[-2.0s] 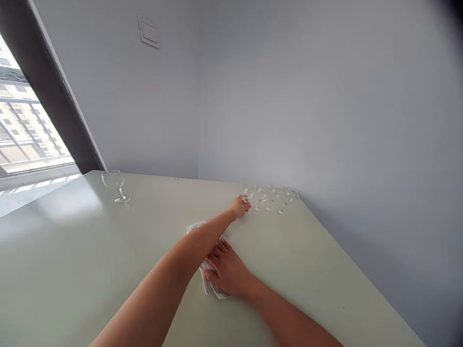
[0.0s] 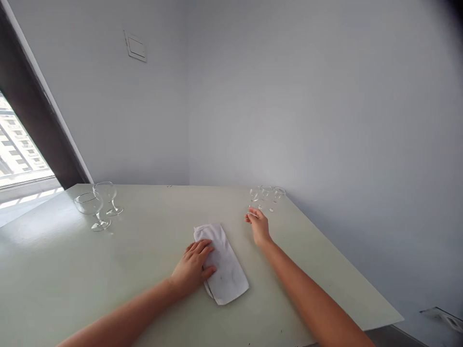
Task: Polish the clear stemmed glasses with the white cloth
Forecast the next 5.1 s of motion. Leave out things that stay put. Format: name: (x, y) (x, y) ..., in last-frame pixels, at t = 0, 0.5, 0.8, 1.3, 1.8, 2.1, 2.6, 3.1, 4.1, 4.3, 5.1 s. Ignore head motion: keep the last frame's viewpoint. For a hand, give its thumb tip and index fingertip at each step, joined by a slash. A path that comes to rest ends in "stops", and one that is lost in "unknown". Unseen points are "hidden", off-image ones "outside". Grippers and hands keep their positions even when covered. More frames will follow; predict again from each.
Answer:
clear stemmed glass: (255, 201) (238, 197) (189, 221) (93, 228) (80, 228) (71, 228) (70, 233) stops
clear stemmed glass: (265, 198) (265, 198) (265, 198) (265, 198) (265, 198) (265, 198) (214, 203) (96, 262) (46, 258) stops
clear stemmed glass: (277, 198) (277, 198) (277, 198) (277, 198) (277, 198) (277, 198) (277, 198) (277, 198) (277, 198) (277, 198) (162, 249)
left hand: (213, 268)/(217, 251) (200, 245)/(201, 235) (190, 232)/(190, 223) (104, 229)/(108, 235) unknown
right hand: (248, 214)/(248, 209) (232, 206)/(231, 203) (188, 234)/(188, 214) (240, 229)/(240, 215) (262, 221)/(262, 217) (258, 207)/(261, 201) (206, 217)/(207, 206) (217, 246)/(212, 233) (280, 219)/(282, 213) (275, 209)/(282, 203) (154, 270)/(162, 240)

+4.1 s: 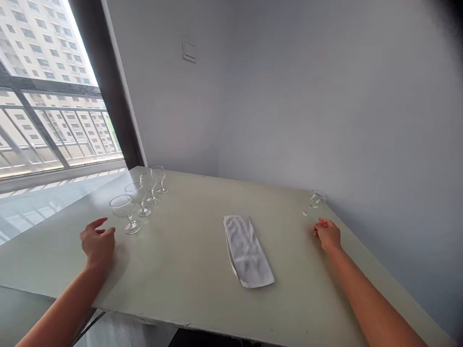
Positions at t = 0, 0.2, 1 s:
clear stemmed glass: (314, 201) (314, 201) (202, 223)
right hand: (314, 224)/(317, 218) (309, 213)/(319, 208) (198, 236)/(202, 216)

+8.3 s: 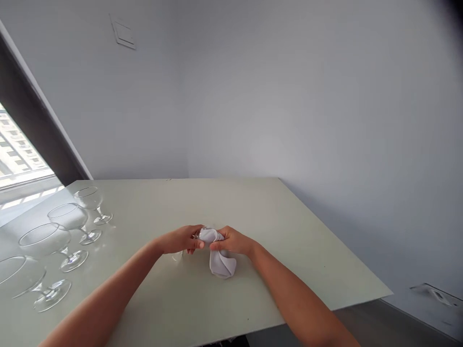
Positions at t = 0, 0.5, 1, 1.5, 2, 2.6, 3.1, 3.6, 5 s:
white cloth: (218, 253) (220, 238) (219, 239) (218, 223) (215, 226) (235, 214) (209, 246) (212, 254) (211, 257)
clear stemmed glass: (202, 238) (209, 229) (212, 219) (201, 228) (212, 220) (220, 218) (219, 220) (209, 219) (196, 208)
left hand: (207, 245)/(210, 241) (206, 234)/(207, 233) (207, 226)/(212, 213) (199, 232)/(195, 240) (201, 232)/(210, 217) (213, 230)/(213, 215) (215, 239)/(213, 212) (213, 220)/(212, 210) (185, 198)/(176, 190)
right hand: (215, 248)/(215, 249) (216, 246)/(214, 241) (219, 223)/(213, 224) (224, 230)/(214, 230) (206, 231)/(206, 223) (228, 212)/(221, 211) (210, 227)/(206, 227) (209, 240)/(211, 244) (230, 219)/(227, 212)

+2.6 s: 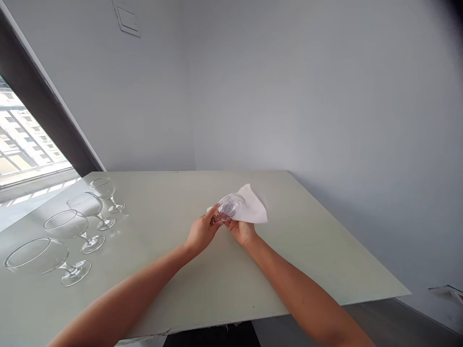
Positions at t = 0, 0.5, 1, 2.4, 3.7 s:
white cloth: (242, 206) (216, 237) (218, 244) stops
clear stemmed glass: (227, 209) (226, 212) (215, 210) (202, 199) hidden
left hand: (220, 222)/(220, 206) (222, 230)/(220, 204) (220, 211)/(219, 201) (191, 189)/(183, 180) (197, 221)/(195, 208)
right hand: (235, 204)/(228, 203) (217, 218)/(212, 218) (215, 231)/(218, 234) (237, 210)/(233, 204) unknown

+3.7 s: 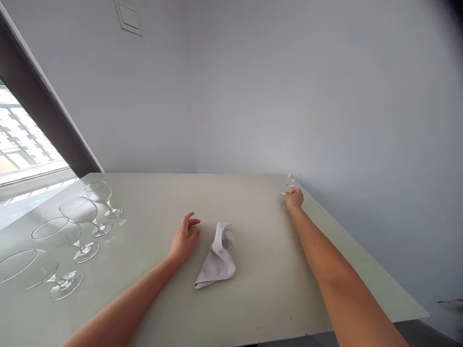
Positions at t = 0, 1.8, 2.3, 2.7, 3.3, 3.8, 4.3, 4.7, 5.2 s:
white cloth: (218, 257) (245, 251) (255, 235) (229, 240) (232, 242) (233, 241) (234, 240) (227, 254) (228, 245)
clear stemmed glass: (103, 198) hidden (200, 207) (219, 219) (223, 226) (232, 229) (228, 239) (217, 258) (224, 246)

